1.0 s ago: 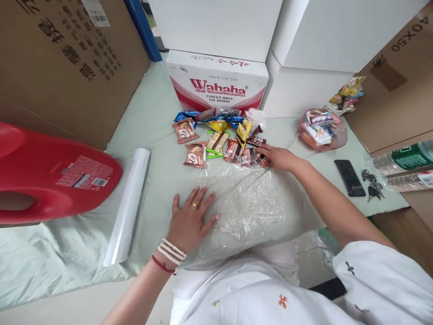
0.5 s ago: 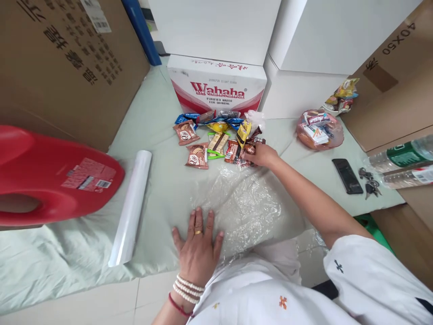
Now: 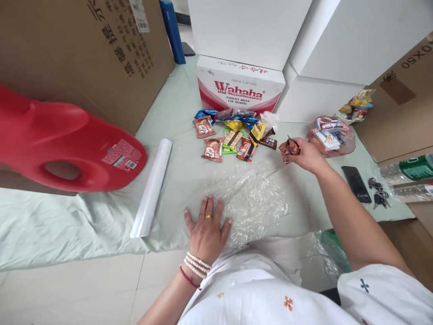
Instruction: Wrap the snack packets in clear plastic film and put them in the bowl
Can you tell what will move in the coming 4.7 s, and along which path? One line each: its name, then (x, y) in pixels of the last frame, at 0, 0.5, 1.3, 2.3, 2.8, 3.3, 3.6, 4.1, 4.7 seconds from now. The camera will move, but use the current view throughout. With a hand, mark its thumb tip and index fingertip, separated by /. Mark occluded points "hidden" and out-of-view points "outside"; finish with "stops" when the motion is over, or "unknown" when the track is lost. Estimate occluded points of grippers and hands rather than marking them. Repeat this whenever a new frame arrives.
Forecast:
brown-orange snack packet: (290, 149) (243, 193) (246, 190) (246, 190) (248, 189) (247, 190) (247, 196) (244, 201) (240, 198)
clear plastic film sheet: (252, 203) (248, 209) (242, 201) (236, 189) (252, 187) (249, 189) (246, 192) (244, 202) (240, 198)
left hand: (227, 219)/(222, 200) (219, 220)/(218, 200) (211, 232)/(219, 220) (195, 189)/(190, 190) (238, 184)/(239, 174) (238, 182)/(241, 184) (235, 183)/(231, 172) (234, 191)/(234, 194) (226, 203)/(235, 204)
right hand: (283, 160)/(283, 146) (249, 202)/(236, 184) (273, 218)/(267, 213) (259, 180)/(258, 184) (256, 171)/(255, 174) (243, 170)/(241, 171) (245, 184)/(245, 187) (248, 201)/(245, 200) (250, 204)/(240, 206)

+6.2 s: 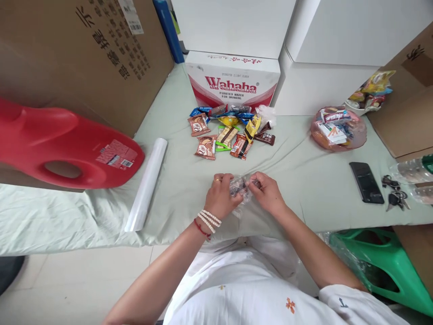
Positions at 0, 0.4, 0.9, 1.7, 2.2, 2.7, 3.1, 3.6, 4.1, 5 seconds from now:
brown-orange snack packet: (238, 188) (234, 188) (243, 182) (363, 132) (347, 129) (349, 138) stops
clear plastic film sheet: (242, 189) (234, 187) (242, 181) (363, 132) (347, 129) (349, 138) stops
clear plastic film sheet: hidden hidden (266, 115) (266, 115) (266, 115) (266, 114) (251, 176) (241, 198) (243, 200) (253, 210)
left hand: (236, 193)/(233, 180) (232, 190)/(232, 174) (229, 187)/(227, 176) (214, 205)/(209, 200) (209, 208)/(207, 203) (206, 210)/(207, 210) (236, 199)/(232, 192) (236, 195)/(237, 202) (238, 199)/(235, 207) (249, 211)/(243, 212)
right hand: (247, 183)/(248, 186) (239, 199)/(231, 190) (244, 191)/(241, 178) (373, 122)/(367, 123) (349, 123)/(349, 119) (275, 108)/(275, 111) (257, 175)/(263, 182) (239, 203)/(244, 204) (249, 196)/(248, 200) (259, 200)/(262, 203)

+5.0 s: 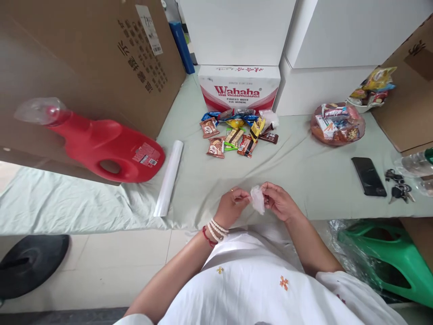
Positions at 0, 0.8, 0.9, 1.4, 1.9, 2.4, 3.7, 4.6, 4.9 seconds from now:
clear plastic film sheet: (257, 199) (268, 173) (264, 174) (256, 180) (254, 169) (246, 165) (250, 163) (243, 174) (246, 165)
left hand: (254, 199)/(249, 200) (257, 173)/(248, 180) (266, 177)/(259, 181) (241, 157)/(235, 166) (230, 164)/(228, 174) (239, 159)/(238, 167) (234, 156)/(228, 163) (234, 165)/(233, 173) (225, 162)/(225, 165)
right hand: (262, 190)/(265, 193) (269, 166)/(271, 170) (267, 166)/(270, 170) (272, 179)/(274, 181) (266, 170)/(267, 175) (257, 171)/(257, 175) (271, 162)/(268, 168) (255, 171)/(252, 176) (274, 165)/(271, 170)

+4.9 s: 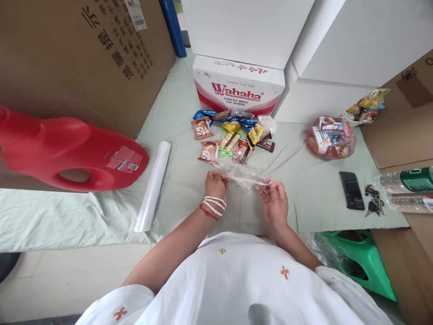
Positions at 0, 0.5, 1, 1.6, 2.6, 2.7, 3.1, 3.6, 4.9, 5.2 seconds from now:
clear plastic film sheet: (242, 178) (248, 176) (244, 179) (238, 179) (251, 183) (252, 189) (254, 195) (251, 194) (253, 202) (252, 199)
yellow snack packet with black stripe: (255, 135) (255, 135) (255, 135) (255, 135) (255, 135) (255, 135) (255, 135) (254, 129) (248, 188) (247, 186)
left hand: (220, 171)/(220, 174) (213, 169)/(208, 177) (227, 174)/(219, 175) (208, 181)/(204, 169) (224, 186)/(228, 179) (225, 192)/(227, 179) (228, 212)/(225, 184) (229, 215)/(225, 185) (228, 211)/(224, 183) (227, 211)/(223, 183)
right hand: (273, 184)/(269, 187) (297, 170)/(294, 175) (267, 174)/(270, 169) (270, 181)/(271, 169) (267, 212)/(258, 213) (275, 226)/(266, 225) (266, 140)/(268, 139) (258, 133)/(262, 128) (249, 193)/(244, 175) (252, 189)/(244, 182)

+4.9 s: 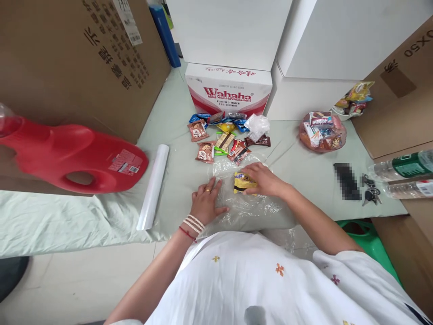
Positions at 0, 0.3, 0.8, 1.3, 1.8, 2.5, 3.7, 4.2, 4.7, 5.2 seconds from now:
clear plastic film sheet: (249, 196) (248, 194) (246, 192) (244, 195) (242, 188) (236, 180) (246, 179) (235, 184) (232, 187) (236, 184)
yellow snack packet with black stripe: (244, 183) (242, 181) (239, 178) (240, 182) (242, 184) (242, 184) (246, 182) (234, 184) stops
left hand: (226, 208)/(220, 181) (225, 208)/(220, 180) (224, 208)/(220, 181) (223, 208)/(219, 180) (206, 212)/(223, 202) (198, 185)/(198, 189) (237, 188)/(245, 185) (228, 188)/(235, 187) (207, 195)/(214, 196) (229, 189)/(227, 193)
right hand: (244, 188)/(239, 172) (248, 184)/(239, 178) (239, 186)/(232, 169) (244, 190)/(235, 174) (256, 219)/(251, 196) (253, 174)/(256, 181) (238, 163)/(238, 166) (244, 188)/(233, 189) (246, 190)/(236, 192) (241, 193)/(234, 194)

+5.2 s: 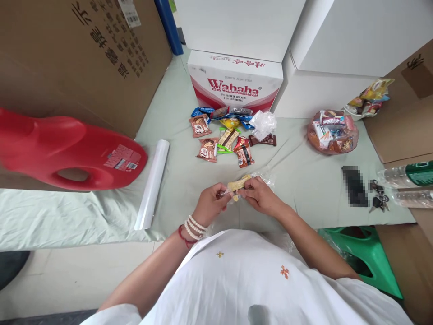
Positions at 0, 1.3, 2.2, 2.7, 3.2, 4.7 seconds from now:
clear plastic film sheet: (239, 186) (244, 186) (303, 151) (338, 131) stops
yellow snack packet with black stripe: (237, 186) (244, 186) (304, 151) (337, 131) stops
clear plastic film sheet: (263, 124) (263, 124) (263, 124) (263, 124) (262, 126) (261, 198)
left hand: (232, 191)/(230, 195) (245, 186)/(241, 183) (220, 199)/(217, 200) (214, 202)/(211, 204) (201, 207)/(202, 210) (248, 192)/(242, 195)
right hand: (244, 195)/(237, 196) (252, 188)/(245, 188) unknown

